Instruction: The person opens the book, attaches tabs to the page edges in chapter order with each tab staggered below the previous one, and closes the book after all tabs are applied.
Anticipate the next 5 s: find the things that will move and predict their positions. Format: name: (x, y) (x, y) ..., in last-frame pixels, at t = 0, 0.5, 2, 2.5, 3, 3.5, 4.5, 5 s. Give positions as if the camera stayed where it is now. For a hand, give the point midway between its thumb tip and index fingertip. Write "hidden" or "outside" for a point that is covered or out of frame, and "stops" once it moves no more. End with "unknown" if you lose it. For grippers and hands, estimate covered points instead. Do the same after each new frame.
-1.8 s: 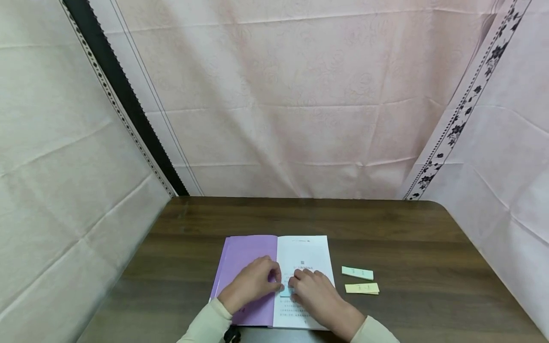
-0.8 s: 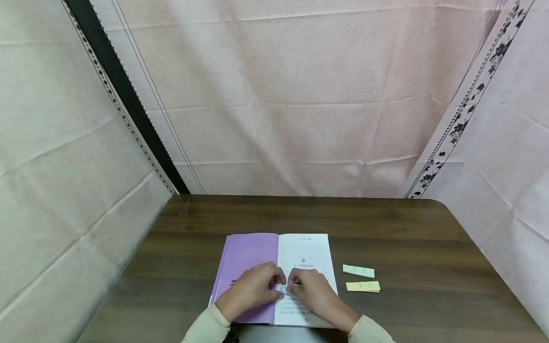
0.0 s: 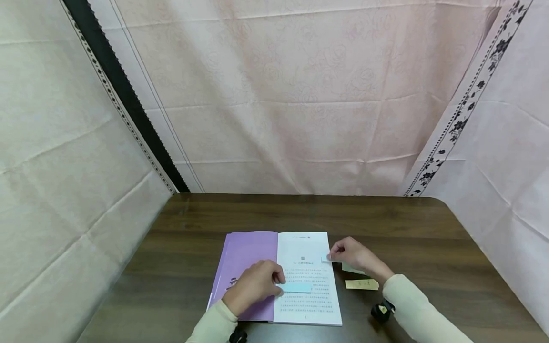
blue sticky tab pad: (295, 288) (296, 286) (293, 282) (319, 259) (344, 242) (343, 242) (353, 241) (353, 241)
left hand: (281, 291) (280, 291) (286, 287) (288, 289) (289, 290) (289, 290) (289, 291) (287, 318)
right hand: (328, 260) (330, 262) (294, 286) (318, 260) (341, 243) (336, 240) (314, 243) (314, 241)

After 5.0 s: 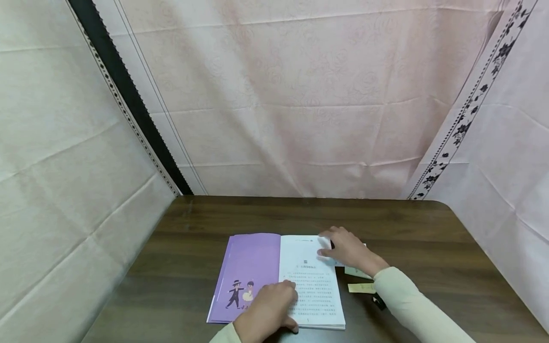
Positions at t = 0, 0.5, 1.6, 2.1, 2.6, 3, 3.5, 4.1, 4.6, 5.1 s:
left hand: (291, 322) (294, 297) (287, 327) (291, 313) (290, 316) (291, 316) (295, 286) (294, 246) (285, 250) (245, 258)
right hand: (318, 244) (344, 232) (274, 277) (292, 260) (314, 247) (313, 249) (317, 236) (295, 260) (285, 270) (271, 285)

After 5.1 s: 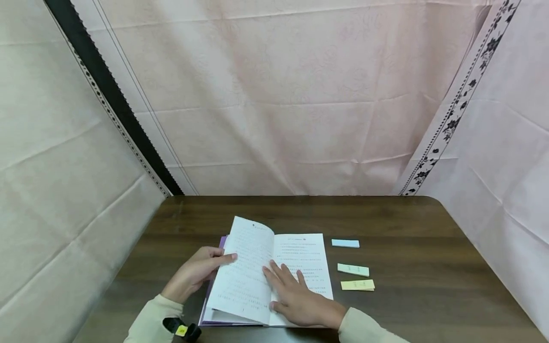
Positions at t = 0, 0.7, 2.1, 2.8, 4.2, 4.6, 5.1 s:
left hand: (236, 259) (218, 280) (265, 277) (265, 277) (291, 270) (278, 261) (243, 259)
right hand: (263, 286) (263, 293) (303, 249) (305, 247) (304, 256) (285, 265) (264, 283)

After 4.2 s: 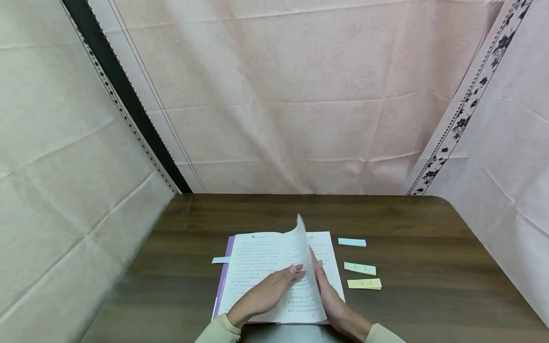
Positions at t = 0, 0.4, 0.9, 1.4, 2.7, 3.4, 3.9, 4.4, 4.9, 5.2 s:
purple-covered book: (280, 278) (281, 276) (282, 277) (280, 276) (279, 276) (286, 288) stops
left hand: (297, 267) (285, 258) (250, 255) (228, 273) (273, 275) (277, 287) (277, 287) (285, 295) (301, 289) (305, 283)
right hand: (310, 253) (292, 262) (271, 279) (266, 289) (278, 280) (315, 255) (315, 257) (319, 239) (316, 261) (312, 263)

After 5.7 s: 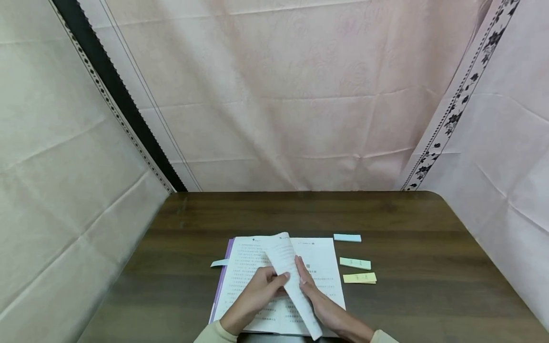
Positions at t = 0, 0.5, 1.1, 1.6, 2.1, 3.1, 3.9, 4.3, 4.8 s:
left hand: (290, 271) (252, 257) (228, 274) (237, 274) (277, 290) (283, 280) (283, 279) (284, 282) (299, 294)
right hand: (295, 265) (272, 295) unknown

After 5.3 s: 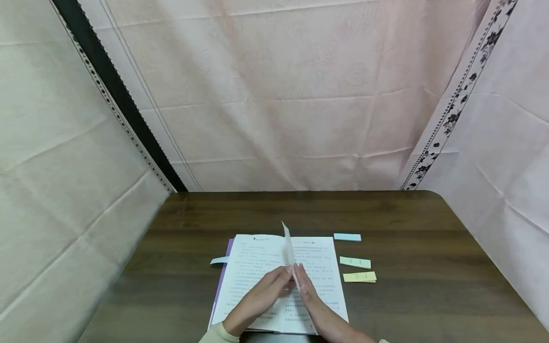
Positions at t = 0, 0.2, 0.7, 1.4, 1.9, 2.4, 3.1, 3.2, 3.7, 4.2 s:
left hand: (293, 268) (294, 267) (283, 266) (239, 278) (234, 281) (286, 292) stops

